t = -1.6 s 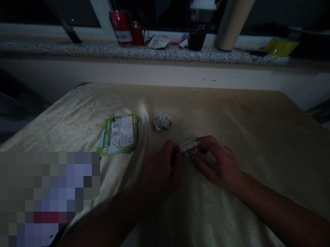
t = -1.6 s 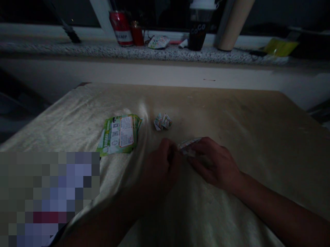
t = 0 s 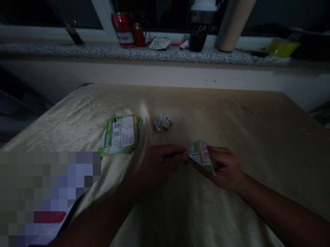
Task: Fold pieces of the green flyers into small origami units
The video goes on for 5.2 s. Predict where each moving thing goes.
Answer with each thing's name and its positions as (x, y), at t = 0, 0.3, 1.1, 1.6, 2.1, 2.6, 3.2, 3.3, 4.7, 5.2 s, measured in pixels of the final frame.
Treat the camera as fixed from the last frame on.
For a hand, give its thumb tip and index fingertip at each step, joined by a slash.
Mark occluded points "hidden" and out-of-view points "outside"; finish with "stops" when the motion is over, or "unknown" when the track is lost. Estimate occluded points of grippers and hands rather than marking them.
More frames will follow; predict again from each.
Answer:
folded printed flyer piece: (200, 155) (203, 158) (205, 161) (198, 164) (193, 158) (193, 153) (196, 153) (196, 153) (196, 150) (196, 153)
left hand: (187, 156)/(190, 159) (189, 160)/(190, 168) (190, 165)/(188, 173) (187, 172)/(185, 166) (187, 171)/(192, 171) (185, 163)/(192, 161) (187, 156)/(190, 157) (187, 156)/(190, 158) (183, 156)/(188, 149) (184, 157)/(187, 159)
right hand: (196, 166)/(193, 164) (194, 169)/(194, 169) (195, 174)/(196, 175) (195, 177)/(204, 181) (197, 183)/(195, 175) (200, 171)/(195, 166) (202, 160)/(200, 162) (202, 159)/(201, 162) (206, 157)/(204, 155) (205, 156)/(204, 156)

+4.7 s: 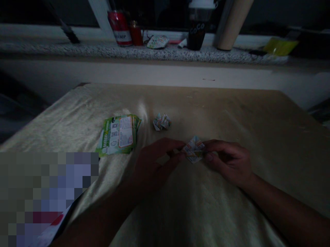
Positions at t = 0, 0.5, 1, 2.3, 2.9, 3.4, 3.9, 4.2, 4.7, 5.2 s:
folded printed flyer piece: (194, 150) (195, 153) (195, 156) (196, 160) (197, 163) (197, 162) (196, 161) (196, 160) (195, 165) (196, 160)
left hand: (181, 156)/(187, 149) (183, 157)/(185, 159) (185, 159)/(183, 162) (191, 164)/(188, 169) (191, 163)/(188, 169) (191, 162)/(188, 167) (190, 160)/(181, 163) (190, 161)/(190, 160) (188, 160)/(191, 162) (185, 159)/(188, 161)
right hand: (204, 157)/(202, 155) (203, 155)/(203, 156) (203, 156)/(203, 159) (201, 158)/(201, 161) (200, 158)/(204, 164) (199, 157)/(206, 162) (199, 154)/(219, 152) (197, 158)/(214, 154) (196, 165)/(207, 141) (191, 167)/(193, 166)

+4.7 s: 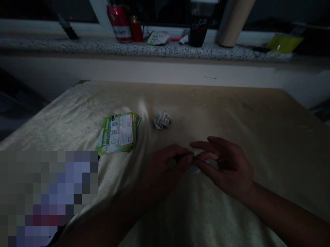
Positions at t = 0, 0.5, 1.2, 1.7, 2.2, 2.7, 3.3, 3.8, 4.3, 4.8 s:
folded printed flyer piece: (196, 164) (197, 159) (200, 161) (198, 161) (196, 165) (197, 163) (195, 162) (196, 171) (197, 173) (193, 167)
left hand: (189, 158)/(192, 161) (186, 157)/(189, 159) (190, 162)/(191, 163) (189, 162)/(189, 167) (189, 175)/(182, 183) (191, 170)/(187, 180) (190, 166)/(180, 181) (193, 175)/(180, 187) (194, 177)/(178, 187) (191, 171)/(183, 185)
right hand: (197, 164)/(209, 140) (192, 166)/(194, 165) (194, 165)/(196, 167) (194, 165)/(197, 167) (192, 173)/(195, 172) (194, 167)/(197, 168) (195, 163)/(200, 167) (192, 169)/(194, 168) (195, 171)/(198, 173) (194, 165)/(196, 163)

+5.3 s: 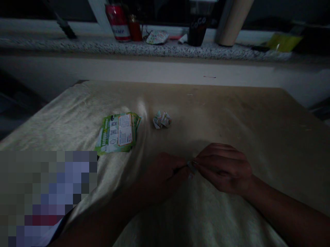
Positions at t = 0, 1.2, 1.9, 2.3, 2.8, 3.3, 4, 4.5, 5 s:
folded printed flyer piece: (191, 167) (193, 167) (195, 170) (195, 174) (196, 175) (194, 168) (193, 167) (193, 164) (195, 162)
left hand: (190, 169)/(181, 183) (192, 175)/(178, 187) (195, 186)/(179, 194) (194, 190)/(180, 197) (194, 189)/(180, 197) (193, 180)/(178, 190) (194, 178)/(181, 191) (191, 170)/(185, 185) (188, 165)/(181, 177)
right hand: (196, 167)/(196, 167) (194, 163)/(193, 161) (194, 169)/(192, 168) (191, 172)/(194, 174) (191, 170)/(194, 174) (194, 171)/(193, 165) stops

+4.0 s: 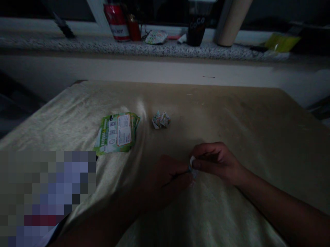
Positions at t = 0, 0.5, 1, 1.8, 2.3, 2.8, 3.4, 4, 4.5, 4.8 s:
folded printed flyer piece: (192, 167) (192, 164) (194, 162) (198, 167) (199, 163) (192, 150) (192, 147) (190, 147) (190, 147) (188, 152)
left hand: (193, 178)/(180, 191) (190, 170)/(184, 184) (187, 164)/(180, 177) (191, 171)/(185, 178) (188, 166)/(188, 171) (181, 151)/(181, 152) (187, 156)/(188, 162) (184, 156)/(184, 162) (185, 159)/(186, 166) (183, 160)/(180, 168)
right hand: (193, 167)/(193, 163) (195, 166)/(191, 163) (194, 166)/(193, 164) (193, 171)/(194, 172) (190, 172)/(198, 172) (190, 162)/(189, 158) (192, 159)/(190, 158) (192, 157)/(196, 162) (191, 156)/(196, 162) (194, 152)/(195, 151)

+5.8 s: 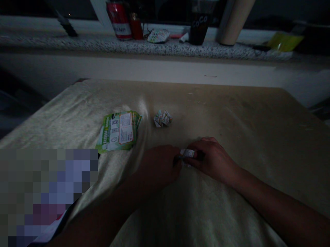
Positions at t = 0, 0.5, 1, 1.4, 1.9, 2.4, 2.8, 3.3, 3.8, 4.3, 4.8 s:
left hand: (180, 161)/(177, 165) (182, 160)/(177, 163) (178, 159)/(180, 156) (178, 158)/(181, 149) (178, 160)/(188, 145) (187, 179)/(194, 164) (186, 181)/(194, 165) (186, 183)/(194, 168) (186, 183)/(195, 167) (185, 174)/(193, 162) (184, 167)/(189, 166)
right hand: (187, 160)/(188, 157) (192, 162)/(188, 154) (191, 157)/(189, 154) (192, 153)/(188, 152) (194, 152)/(194, 152) (197, 158)/(194, 150) (201, 170)/(193, 163) (201, 165)/(195, 160) (201, 167)/(194, 159) (199, 165)/(193, 151) (198, 169)/(192, 165)

